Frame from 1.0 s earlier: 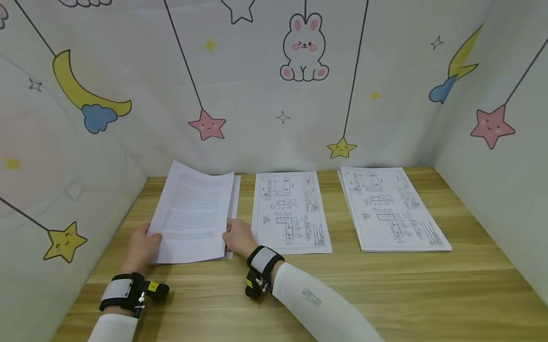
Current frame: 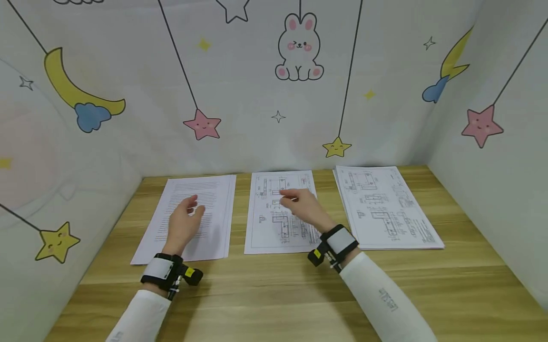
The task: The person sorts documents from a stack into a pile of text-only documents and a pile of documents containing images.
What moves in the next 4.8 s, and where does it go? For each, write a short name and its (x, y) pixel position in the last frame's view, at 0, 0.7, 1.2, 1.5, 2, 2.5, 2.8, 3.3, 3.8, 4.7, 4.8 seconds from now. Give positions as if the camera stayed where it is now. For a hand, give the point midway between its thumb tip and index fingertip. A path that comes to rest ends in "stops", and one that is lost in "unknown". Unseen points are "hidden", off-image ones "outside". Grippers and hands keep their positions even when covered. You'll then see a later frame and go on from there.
technical drawing sheet: (385, 205) (385, 205) (385, 205) (381, 205) (374, 205) (370, 205) (370, 206) (363, 201) (340, 182) (280, 205) (281, 206)
left hand: (196, 201) (308, 201) (336, 215) (341, 217) (338, 217) (337, 218) (338, 216) (330, 215) (303, 202) (248, 215) (249, 218)
right hand: (275, 196) (377, 189) (385, 205) (377, 207) (367, 212) (378, 203) (384, 198) (390, 199) (368, 190) (305, 204) (305, 208)

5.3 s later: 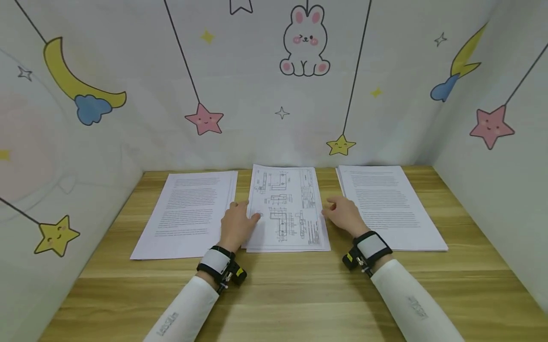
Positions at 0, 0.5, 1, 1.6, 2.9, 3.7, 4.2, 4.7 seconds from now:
text-only sheet: (389, 206) (389, 206) (389, 206) (389, 202) (375, 204) (371, 203) (356, 190) (323, 176)
left hand: (251, 208) (302, 199) (341, 220) (343, 221) (341, 221) (335, 221) (321, 211) (286, 199)
right hand: (320, 206) (372, 196) (392, 213) (387, 216) (385, 205) (403, 201) (380, 201) (344, 195)

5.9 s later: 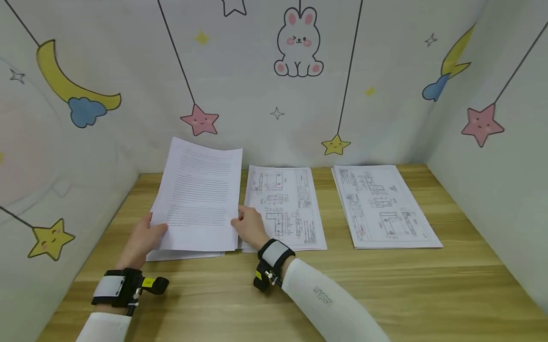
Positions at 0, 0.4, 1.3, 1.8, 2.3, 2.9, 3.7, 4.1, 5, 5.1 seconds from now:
text-only sheet: (199, 199) (189, 209) (184, 214) stops
technical drawing sheet with red stamp: (384, 204) (384, 204) (384, 204) (384, 204) (384, 204) (384, 204) (377, 197) (373, 199) (359, 200) (354, 196)
left hand: (157, 216) (147, 224) (187, 202) (256, 195) (311, 206) (337, 211) (338, 214) (340, 215) (328, 213) (324, 210)
right hand: (230, 217) (220, 228) (256, 206) (326, 194) (375, 197) (392, 207) (385, 208) (385, 205) (388, 199) (386, 198)

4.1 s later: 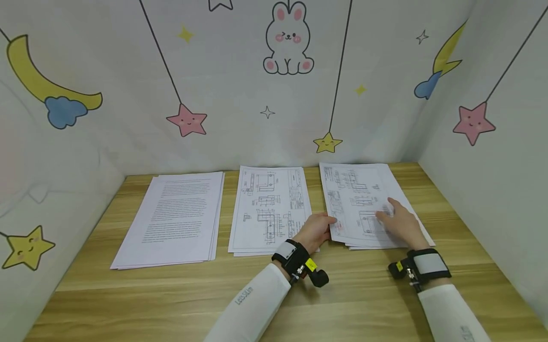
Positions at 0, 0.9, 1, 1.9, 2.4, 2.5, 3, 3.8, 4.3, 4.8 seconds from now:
technical drawing sheet with red stamp: (364, 203) (350, 202) (345, 198) (301, 176) (272, 195) (271, 201) (271, 208) stops
left hand: (332, 215) (320, 214) (317, 211) (267, 197) (239, 211) (237, 214) (233, 219) (248, 205) (295, 202) (322, 215)
right hand: (377, 204) (380, 199) (378, 198) (323, 189) (297, 202) (297, 204) (300, 209) (308, 207) (343, 200) (379, 202)

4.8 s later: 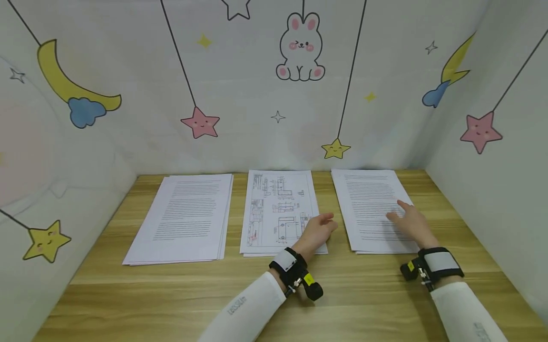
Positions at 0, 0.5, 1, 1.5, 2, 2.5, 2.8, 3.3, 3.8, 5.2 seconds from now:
text-only sheet: (381, 210) (379, 209) (375, 209) (364, 209) (360, 199) (339, 182) (307, 177) (248, 179) (199, 198) (184, 217)
left hand: (330, 218) (335, 218) (338, 220) (338, 221) (330, 215) (302, 203) (269, 200) (212, 204) (158, 220) (158, 212)
right hand: (387, 207) (388, 213) (390, 208) (385, 208) (388, 203) (358, 198) (325, 196) (273, 200) (234, 208) (241, 220)

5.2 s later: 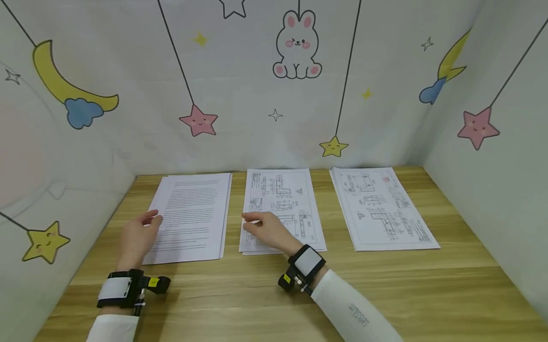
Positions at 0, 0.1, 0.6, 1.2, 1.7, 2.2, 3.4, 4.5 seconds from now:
technical drawing sheet with red stamp: (382, 207) (382, 207) (382, 207) (382, 207) (382, 207) (379, 207) (377, 206) (357, 208)
left hand: (156, 212) (163, 207) (226, 197) (305, 206) (337, 219) (339, 220) (337, 220) (322, 218)
right hand: (240, 219) (251, 214) (323, 194) (380, 197) (397, 212) (396, 213) (395, 217) (378, 210)

